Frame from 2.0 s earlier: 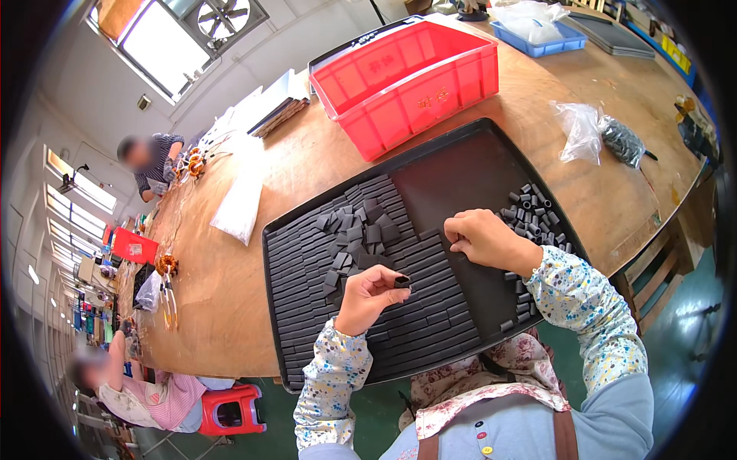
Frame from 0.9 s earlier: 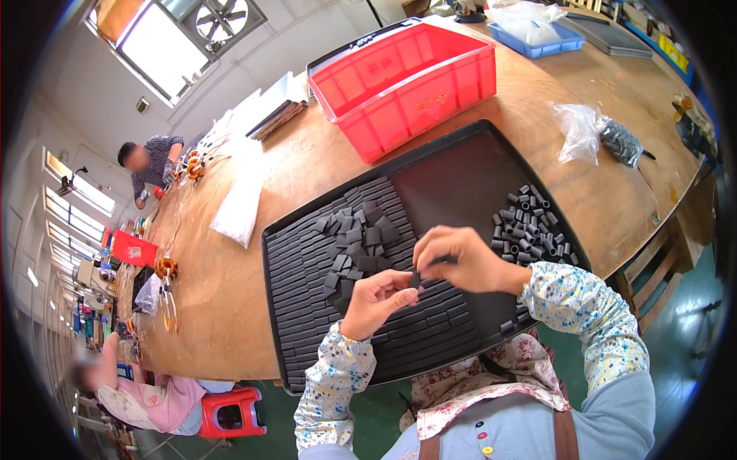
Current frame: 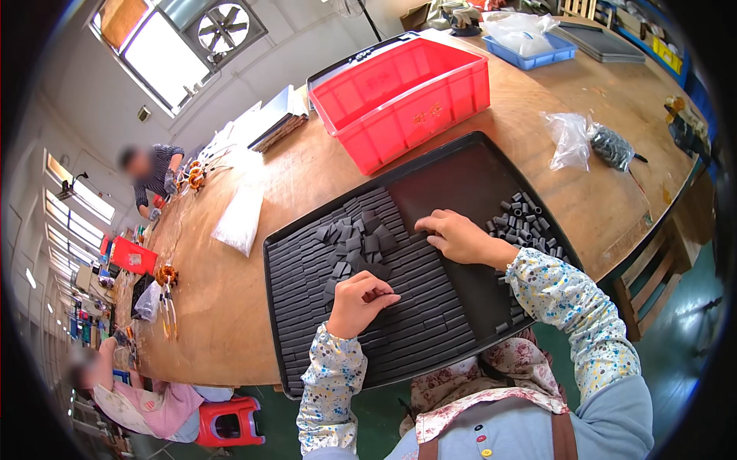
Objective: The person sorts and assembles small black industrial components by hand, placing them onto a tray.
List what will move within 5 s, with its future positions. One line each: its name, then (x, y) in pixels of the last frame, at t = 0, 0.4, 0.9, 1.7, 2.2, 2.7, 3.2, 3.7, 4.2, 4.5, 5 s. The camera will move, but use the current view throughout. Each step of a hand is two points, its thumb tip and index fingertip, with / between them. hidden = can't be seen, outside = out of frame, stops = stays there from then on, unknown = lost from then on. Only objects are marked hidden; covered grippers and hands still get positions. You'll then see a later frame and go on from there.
flat black rubber sleeve: (372, 296) (382, 282) (396, 293) (419, 218) (415, 230) hidden hidden hidden hidden hidden hidden
flat black rubber sleeve: hidden hidden hidden (355, 267) (363, 274) (396, 281) (398, 292) (405, 298) (404, 291) (403, 248) hidden
left hand: (397, 298)/(390, 291) (387, 284)/(378, 282) (402, 300)/(399, 292) (365, 271)/(361, 257) (369, 275)/(363, 274) (402, 285)/(396, 279) (408, 302)/(399, 295) (411, 306)/(407, 292) (408, 300)/(405, 291) (392, 278)/(393, 263) (386, 276)/(382, 268)
right hand: (428, 239)/(420, 232) (487, 232)/(490, 223) (447, 257)/(448, 251) (426, 217)/(430, 215) (460, 238)/(457, 226) (422, 259)/(422, 251) (408, 280)/(406, 277) (419, 298)/(411, 297) (409, 287)/(407, 278) (412, 248)/(412, 242) (420, 215)/(421, 216)

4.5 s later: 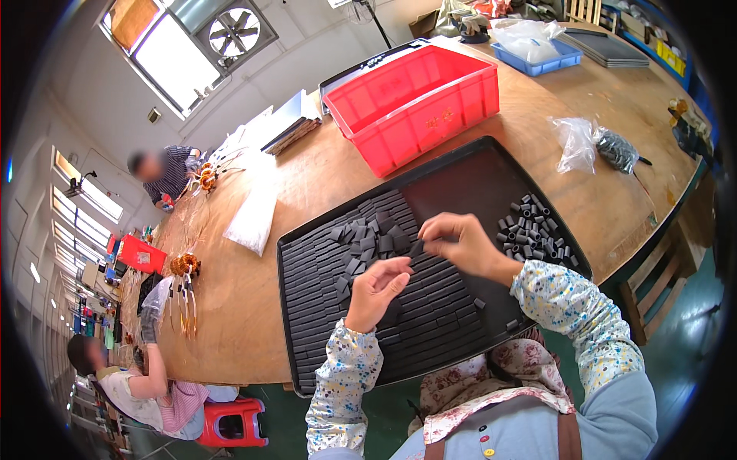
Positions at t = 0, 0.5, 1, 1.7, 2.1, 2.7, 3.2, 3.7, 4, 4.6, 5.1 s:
flat black rubber sleeve: hidden (387, 276) (396, 275) (402, 275) (404, 285) (419, 289) (411, 287) (409, 285) (409, 236) hidden hidden
short dark gray tube: (479, 304) (479, 304) hidden hidden (447, 232) (431, 281) (412, 280) hidden hidden hidden hidden
left hand: (407, 276)/(407, 262) (400, 276)/(395, 267) (393, 276)/(388, 271) (412, 283)/(404, 275) (416, 291)/(410, 284) (419, 296)/(416, 281) (414, 292)/(411, 284) (413, 289)/(410, 280) (396, 283)/(386, 261) (401, 282)/(379, 247) (393, 270)/(390, 252)
right hand: (426, 247)/(426, 242) (433, 217)/(434, 218) (481, 297)/(477, 283) (475, 247)/(463, 235) (456, 235)/(443, 227) (434, 290)/(415, 283) (416, 280)/(413, 274) (417, 283)/(417, 277) (419, 238)/(419, 236) (429, 217)/(425, 214) (492, 221)/(493, 211)

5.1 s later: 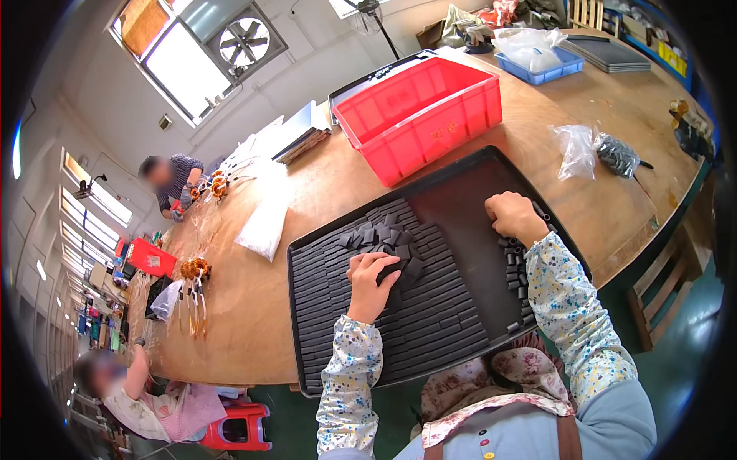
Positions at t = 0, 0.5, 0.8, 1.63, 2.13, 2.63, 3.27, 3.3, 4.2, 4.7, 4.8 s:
flat black rubber sleeve: (388, 270) (385, 275) (379, 272) (422, 284) (425, 284) (426, 284) (428, 294) (428, 293) hidden hidden hidden
short dark gray tube: hidden hidden hidden (456, 207) (456, 207) (456, 207) (456, 207) (456, 207) (440, 233) (432, 244) (424, 257)
left hand: (399, 275)/(397, 258) (398, 272)/(394, 265) (389, 268)/(387, 262) (426, 294)/(422, 280) (427, 292)/(423, 276) (427, 293)/(423, 282) (429, 297)/(431, 287) (429, 297)/(431, 287) (420, 272)/(416, 265) (410, 284)/(405, 274) (417, 291)/(415, 278)
right hand: (496, 228)/(496, 218) (496, 239)/(488, 236) (461, 243)/(462, 236) (436, 250)/(440, 245) (431, 281)/(423, 278) (437, 265)/(436, 258) (436, 292)/(433, 286) (436, 292)/(433, 286) (470, 176)/(463, 169) (444, 245)/(439, 236) (440, 255)/(435, 248)

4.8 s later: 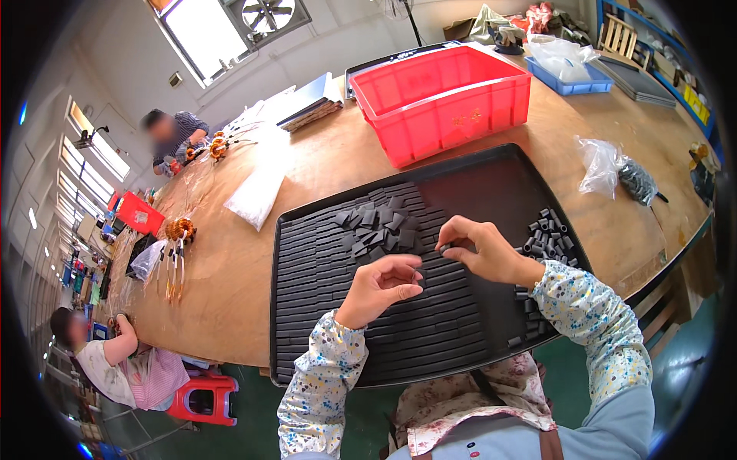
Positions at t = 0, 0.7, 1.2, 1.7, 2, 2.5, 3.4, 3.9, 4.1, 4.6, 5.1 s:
flat black rubber sleeve: (416, 276) (423, 285) (428, 292) (428, 288) (427, 287) (434, 193) hidden hidden hidden hidden hidden
flat black rubber sleeve: hidden hidden hidden hidden hidden hidden (403, 291) (429, 283) (436, 284) (428, 292) (438, 292)
short dark gray tube: (443, 247) (445, 261) (447, 274) (452, 277) hidden hidden hidden hidden hidden hidden hidden
left hand: (416, 286)/(415, 271) (428, 295)/(430, 275) (423, 295)/(429, 283) (425, 295)/(429, 282) (426, 292)/(433, 282) (420, 287)/(416, 263) (420, 291)/(403, 298) (433, 296)/(427, 289) (432, 292)/(437, 272) (432, 303)/(436, 291) (437, 303)/(440, 286)
right hand: (447, 249)/(443, 241) (439, 294)/(428, 287) (439, 272)/(443, 264) (439, 270)/(440, 263) (438, 283)/(438, 277) (439, 188)/(439, 188) (518, 262)/(517, 247) (467, 267)/(465, 257) (451, 277)/(455, 269) (447, 302)/(434, 290) (447, 284)/(450, 274)

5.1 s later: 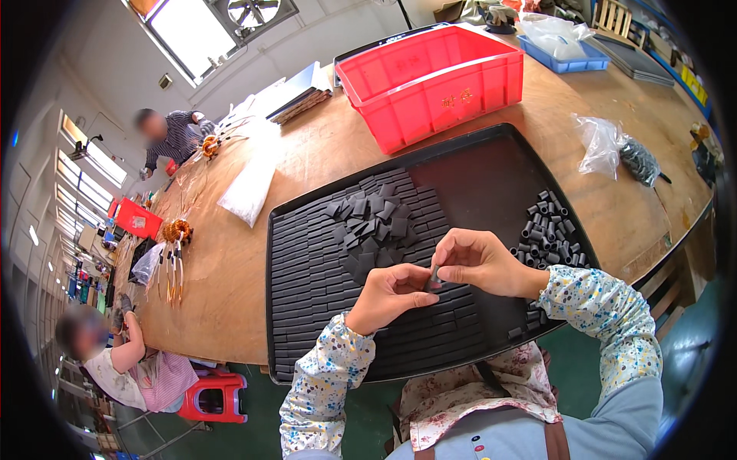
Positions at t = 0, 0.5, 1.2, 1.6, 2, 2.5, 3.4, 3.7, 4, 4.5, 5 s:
left hand: (432, 295)/(435, 276) (432, 298)/(434, 285) (430, 293)/(431, 274) (429, 296)/(431, 279) (431, 297)/(433, 277) (432, 300)/(430, 278) (432, 296)/(428, 272) (434, 297)/(430, 269) (429, 299)/(427, 283) (433, 303)/(432, 291) (429, 300)/(428, 285)
right hand: (440, 275)/(443, 265) (440, 287)/(435, 285) (439, 285)/(433, 279) (440, 271)/(440, 264) (440, 271)/(437, 260) (439, 281)/(435, 282) (439, 279)/(436, 279) (439, 282)/(433, 284) (438, 289)/(435, 291) (436, 294)/(439, 300) (435, 286)/(441, 296)

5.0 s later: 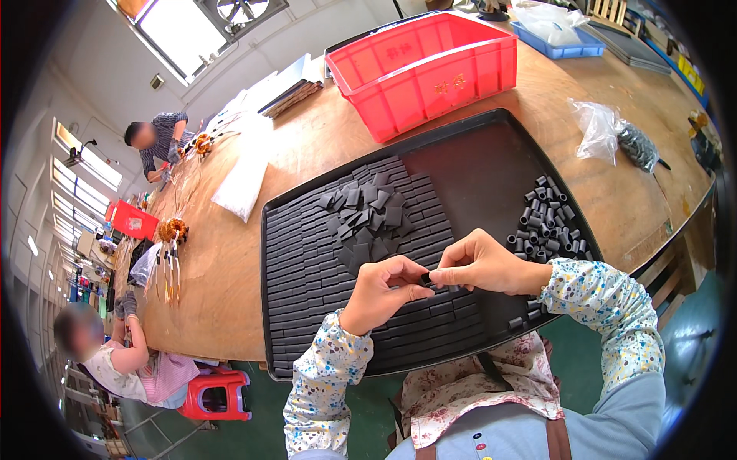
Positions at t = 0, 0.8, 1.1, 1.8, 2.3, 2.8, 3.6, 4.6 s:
flat black rubber sleeve: (426, 279) (431, 282) (434, 192) hidden hidden hidden hidden hidden
flat black rubber sleeve: hidden hidden hidden (373, 256) (405, 257) (416, 270) (431, 278) (426, 274)
left hand: (427, 290)/(426, 274) (431, 290)/(433, 276) (359, 242)/(349, 231) (386, 262)/(377, 244) (404, 265)/(409, 250) (413, 273)/(422, 261) (428, 284)/(429, 272) (424, 284)/(425, 273)
right hand: (432, 276)/(439, 286) (442, 280)/(436, 276) (442, 190)/(440, 187) (436, 184)/(435, 177) (460, 227)/(452, 221) (435, 256)/(427, 252) (439, 274)/(431, 274) (434, 270)/(433, 260)

